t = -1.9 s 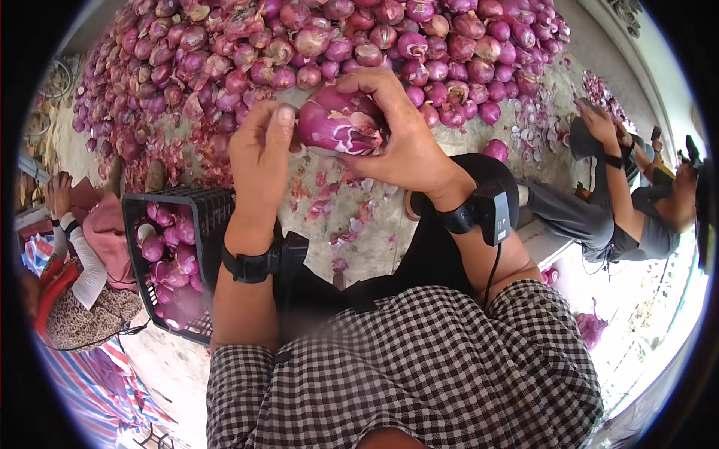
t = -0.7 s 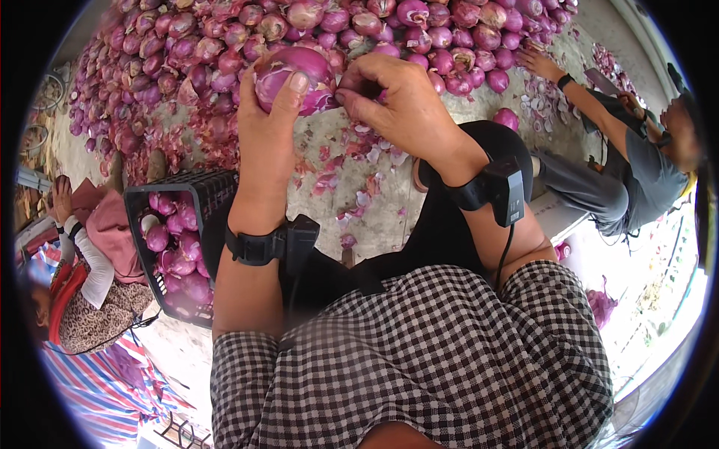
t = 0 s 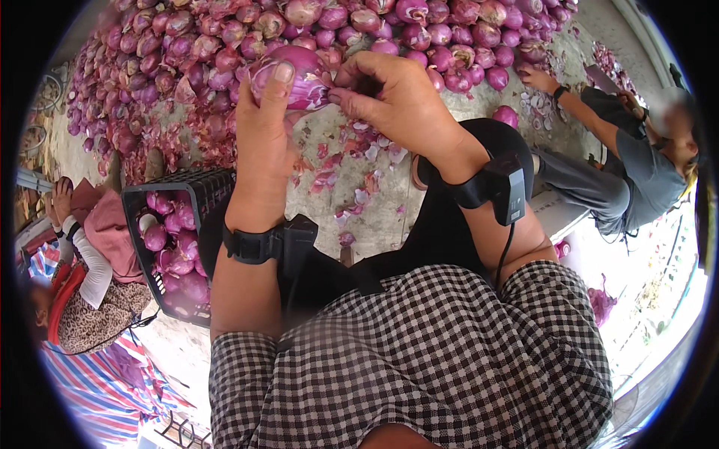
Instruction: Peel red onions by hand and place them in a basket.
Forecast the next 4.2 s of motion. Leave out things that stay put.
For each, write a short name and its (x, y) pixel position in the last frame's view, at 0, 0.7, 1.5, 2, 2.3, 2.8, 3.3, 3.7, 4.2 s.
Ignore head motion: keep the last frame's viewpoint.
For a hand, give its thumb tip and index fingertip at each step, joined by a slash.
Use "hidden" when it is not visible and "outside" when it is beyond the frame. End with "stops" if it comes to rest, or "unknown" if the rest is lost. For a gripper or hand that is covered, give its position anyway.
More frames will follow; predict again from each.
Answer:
large red onion: (292, 79) (298, 81) (302, 90) (314, 96) (323, 101) stops
left hand: (280, 66)/(278, 58) (286, 68)/(282, 60) (258, 63)/(309, 63) (273, 67)/(313, 65) (306, 75)/(317, 70) (321, 85)/(318, 74) stops
right hand: (338, 93)/(346, 81) (340, 80)/(344, 84) (350, 80)/(345, 66) (349, 100)/(339, 64) (345, 118)/(343, 62) (350, 116)/(342, 77) (350, 115)/(338, 74) (344, 112)/(326, 67) (344, 109)/(330, 66)

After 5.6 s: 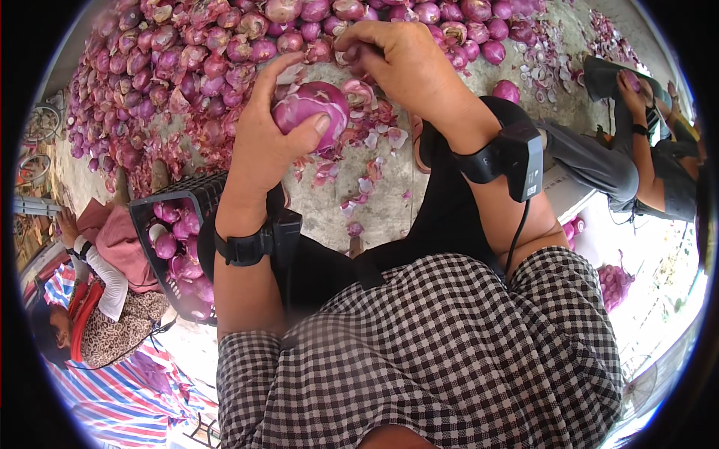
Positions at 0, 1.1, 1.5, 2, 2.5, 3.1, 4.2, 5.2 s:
large red onion: (311, 117) (301, 123) (309, 134) (311, 135) (311, 122) (303, 105) (302, 121) (304, 126)
left hand: (322, 115)/(300, 57) (313, 119)/(305, 70) (319, 136)/(312, 78) (326, 140)/(314, 74) (314, 127)/(304, 52) (310, 105)/(298, 64) (311, 118)/(306, 78) (306, 101)/(309, 80)
right hand: (353, 56)/(338, 42) (337, 121)/(316, 87) (337, 108)/(316, 87) (325, 112)/(313, 95) (343, 61)/(335, 45) (326, 108)/(309, 64) (334, 104)/(310, 83) (331, 112)/(326, 96)

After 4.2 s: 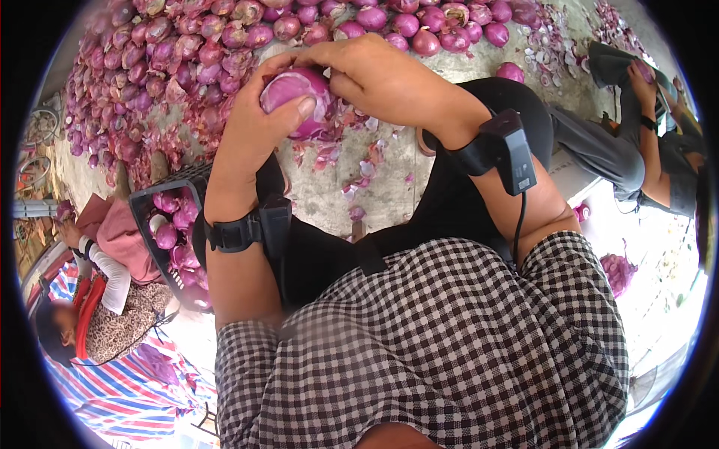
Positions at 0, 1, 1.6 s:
left hand: (306, 99)/(301, 59) (301, 81)/(304, 61) (309, 95)/(277, 23)
right hand: (330, 84)/(305, 64) (327, 92)/(323, 77) (342, 56)/(325, 23)

